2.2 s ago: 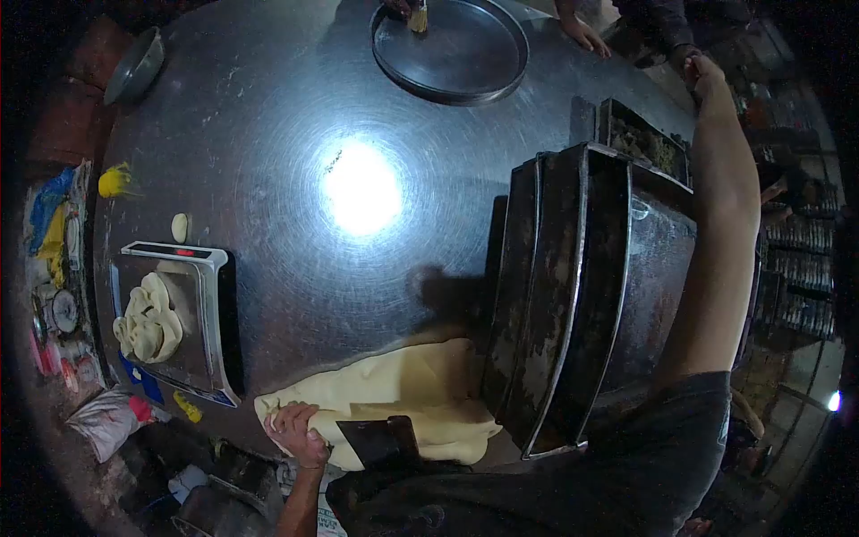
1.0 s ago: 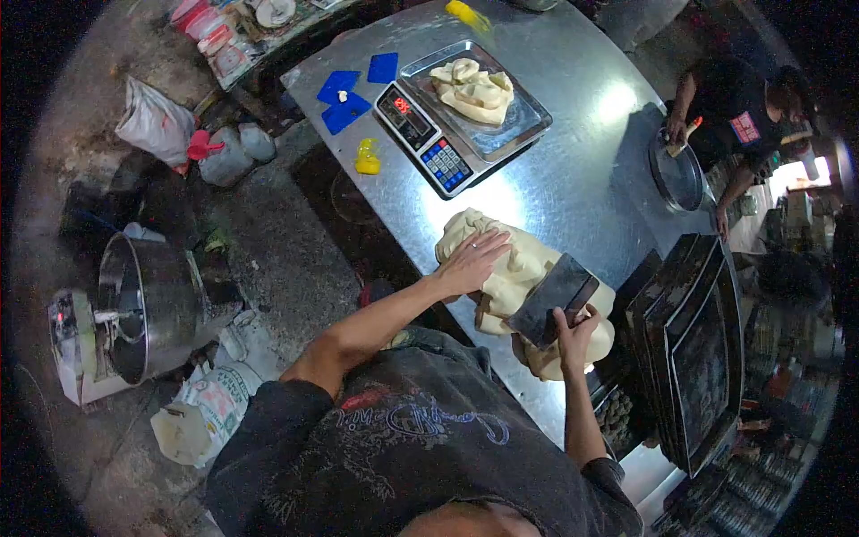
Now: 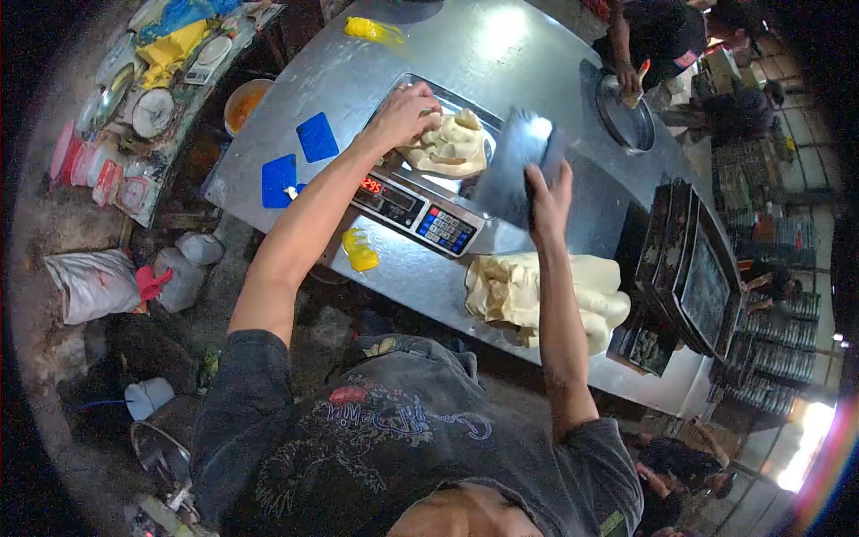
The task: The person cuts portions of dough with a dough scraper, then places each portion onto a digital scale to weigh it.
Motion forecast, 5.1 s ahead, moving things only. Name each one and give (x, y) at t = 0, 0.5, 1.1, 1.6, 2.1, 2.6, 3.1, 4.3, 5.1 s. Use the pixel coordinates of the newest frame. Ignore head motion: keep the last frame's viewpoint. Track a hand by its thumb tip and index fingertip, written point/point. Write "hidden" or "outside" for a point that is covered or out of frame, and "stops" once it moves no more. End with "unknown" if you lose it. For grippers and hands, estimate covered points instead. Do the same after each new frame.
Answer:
dark metal dough scraper: (519, 168) (444, 157) (463, 131) (518, 252) (595, 308) (588, 297) (585, 296) (530, 329) (503, 314)
left hand: (436, 121)/(435, 111) (440, 108)/(435, 103) (414, 114)/(394, 95) (465, 129)/(447, 109) (521, 305)/(531, 280) (516, 297)/(531, 277) (499, 300)/(502, 265) (471, 296)/(464, 292) (458, 273)/(454, 272)
right hand: (532, 166)/(553, 157) (454, 147)/(491, 125) (471, 124)/(508, 99) (527, 243)/(557, 208) (603, 301)/(620, 287) (595, 294)/(605, 285) (596, 294)/(608, 292) (530, 316)/(542, 299) (507, 306)/(513, 288)

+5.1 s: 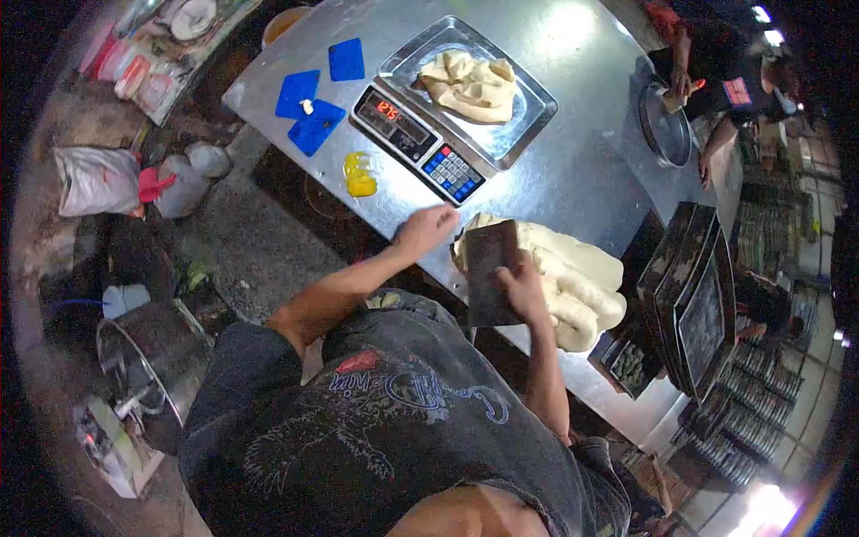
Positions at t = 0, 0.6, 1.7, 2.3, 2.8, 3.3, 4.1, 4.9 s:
dark metal dough scraper: (493, 271) (484, 58) (584, 290) stops
smooth pale dough portion: (468, 86) (468, 86) (468, 86) (468, 86) (472, 76) (541, 83) (530, 321) (450, 414)
left hand: (456, 218)/(451, 217) (432, 67)/(429, 60) (513, 265)/(516, 233) (497, 239)/(501, 216) (414, 94)/(416, 90) (455, 116)/(456, 93) (563, 327)/(545, 295) (452, 417)/(458, 390)
right hand: (499, 267)/(510, 251) (487, 60)/(516, 54) (590, 295)/(609, 298) (548, 249)/(549, 242) (450, 106)/(435, 68) (578, 78)/(573, 71) (581, 321)/(552, 297) (517, 412)/(472, 418)

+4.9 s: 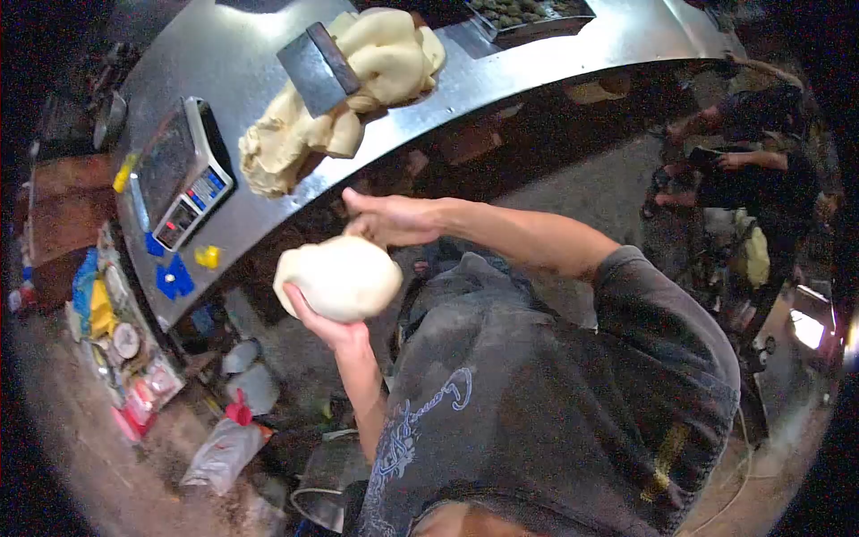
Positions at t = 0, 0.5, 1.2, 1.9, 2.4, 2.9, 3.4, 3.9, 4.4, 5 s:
smooth pale dough portion: (340, 278) (448, 234) (472, 85) (471, 130) (494, 159) (548, 91) (569, 81) outside (489, 63) (485, 62)
left hand: (284, 287)/(302, 258) (370, 195)/(441, 184) (453, 73)/(458, 84) (433, 89)/(428, 91) (496, 124)/(462, 109) (536, 52)/(516, 48) (566, 52)/(556, 61) outside (491, 47)/(487, 34) (496, 53)/(484, 41)
right hand: (345, 196)/(336, 258) (458, 166)/(433, 182) (457, 47)/(466, 81) (469, 79)/(466, 96) (497, 106)/(481, 125) (552, 45)/(533, 55) (568, 53)/(534, 30) outside (511, 52)/(506, 42) (445, 41)/(456, 54)

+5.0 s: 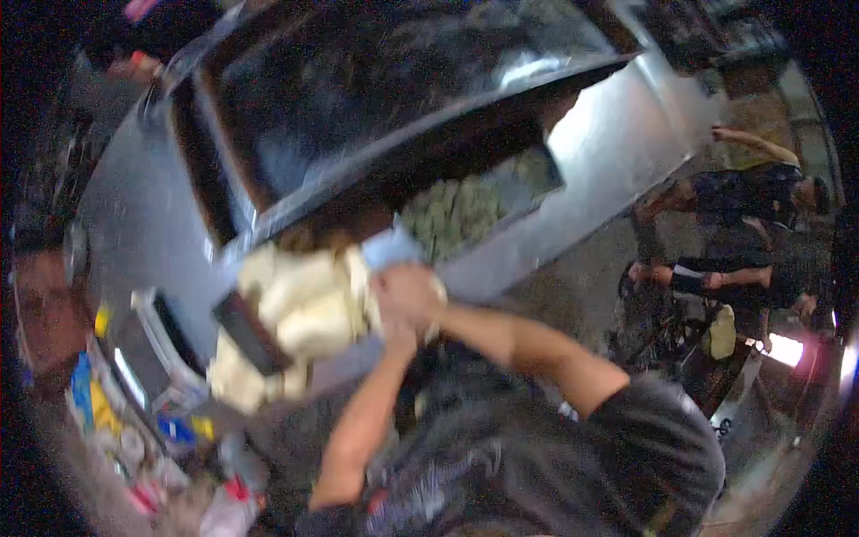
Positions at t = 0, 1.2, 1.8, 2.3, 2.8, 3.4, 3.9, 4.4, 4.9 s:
dark metal dough scraper: (250, 333) (250, 333) (250, 333) (250, 333) (250, 333) (250, 333) (250, 333) (258, 317) (214, 396)
smooth pale dough portion: (419, 301) (425, 325) (549, 441) (706, 417) hidden hidden hidden hidden hidden
left hand: (430, 295)/(418, 274) (445, 367)/(435, 351) (542, 442)/(534, 415) (600, 451)/(596, 440) (577, 500)/(575, 492) outside (337, 504)/(362, 498) (231, 460)/(243, 458) (227, 385)/(205, 363)
right hand: (373, 287)/(387, 293) (392, 320)/(403, 285) (566, 432)/(550, 413) (711, 435)/(711, 419) outside outside outside (248, 318)/(272, 298) (208, 398)/(209, 377)

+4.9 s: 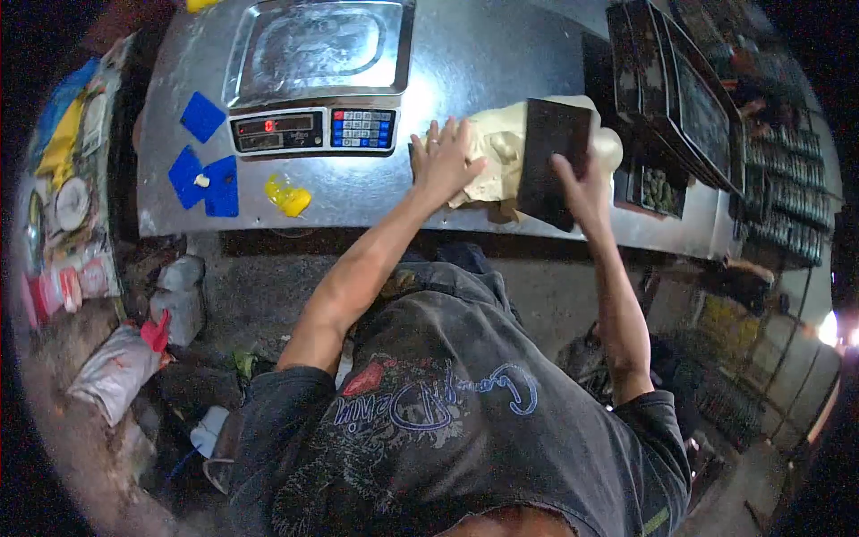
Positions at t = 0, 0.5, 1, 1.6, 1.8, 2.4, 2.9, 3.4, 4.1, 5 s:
dark metal dough scraper: (553, 161) (466, 118) (456, 115) (530, 164) (508, 179) (460, 173) (532, 199) (523, 191) (457, 173) (565, 207)
lumpy pale dough portion: hidden (451, 164) (453, 173) (436, 187) (432, 181) (319, 35) stops
left hand: (483, 162)/(471, 123) (459, 147)/(446, 124) (456, 156)/(441, 134) (473, 217)/(476, 178) (460, 210)/(462, 181) (337, 37)/(323, 1) (473, 181)/(462, 155) (480, 196)/(474, 182) (380, 154)/(369, 143) (492, 147)/(481, 125)
right hand: (556, 157)/(572, 145) (466, 141)/(480, 133) (456, 126)/(472, 115) (537, 160)/(545, 151) (512, 191)/(528, 180) (459, 166)/(482, 156) (542, 195)/(544, 183) (530, 199)/(539, 183) (458, 168)/(475, 152) (578, 197)/(577, 191)

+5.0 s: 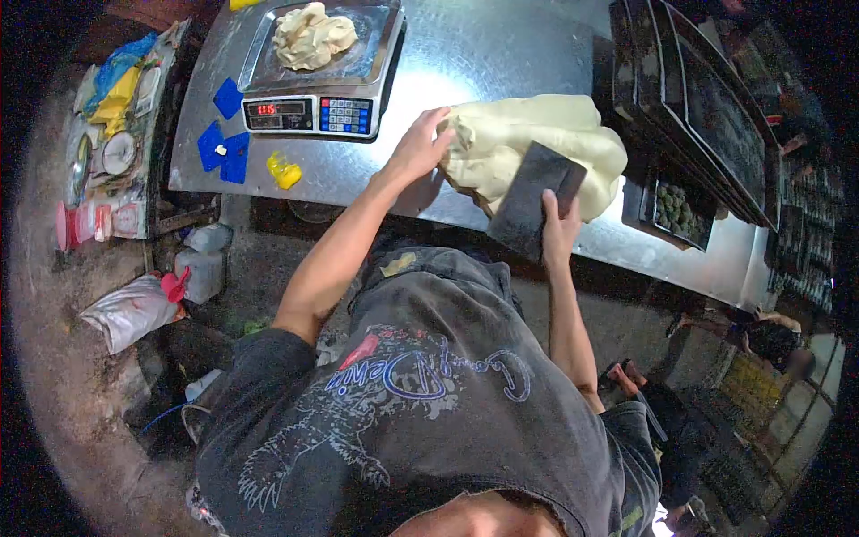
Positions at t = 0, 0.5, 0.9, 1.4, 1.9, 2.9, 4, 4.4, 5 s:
dark metal dough scraper: (537, 201) (501, 130) (481, 140) (491, 134) (491, 134) (434, 132) (534, 175) (533, 175) (451, 169)
left hand: (451, 131)/(445, 111) (456, 140)/(448, 127) (315, 103)/(319, 112) (314, 83)/(318, 72) (331, 41)/(321, 16) (422, 153)/(418, 145) (425, 134)/(432, 117) (490, 146)/(483, 125) (402, 89)/(399, 89)
right hand: (551, 191)/(556, 186) (509, 124)/(524, 126) (486, 130)/(505, 128) (501, 122)/(515, 125) (500, 126)/(514, 130) (433, 150)/(451, 139) (546, 168)/(552, 159) (545, 169)/(550, 160) (451, 157)/(464, 147)

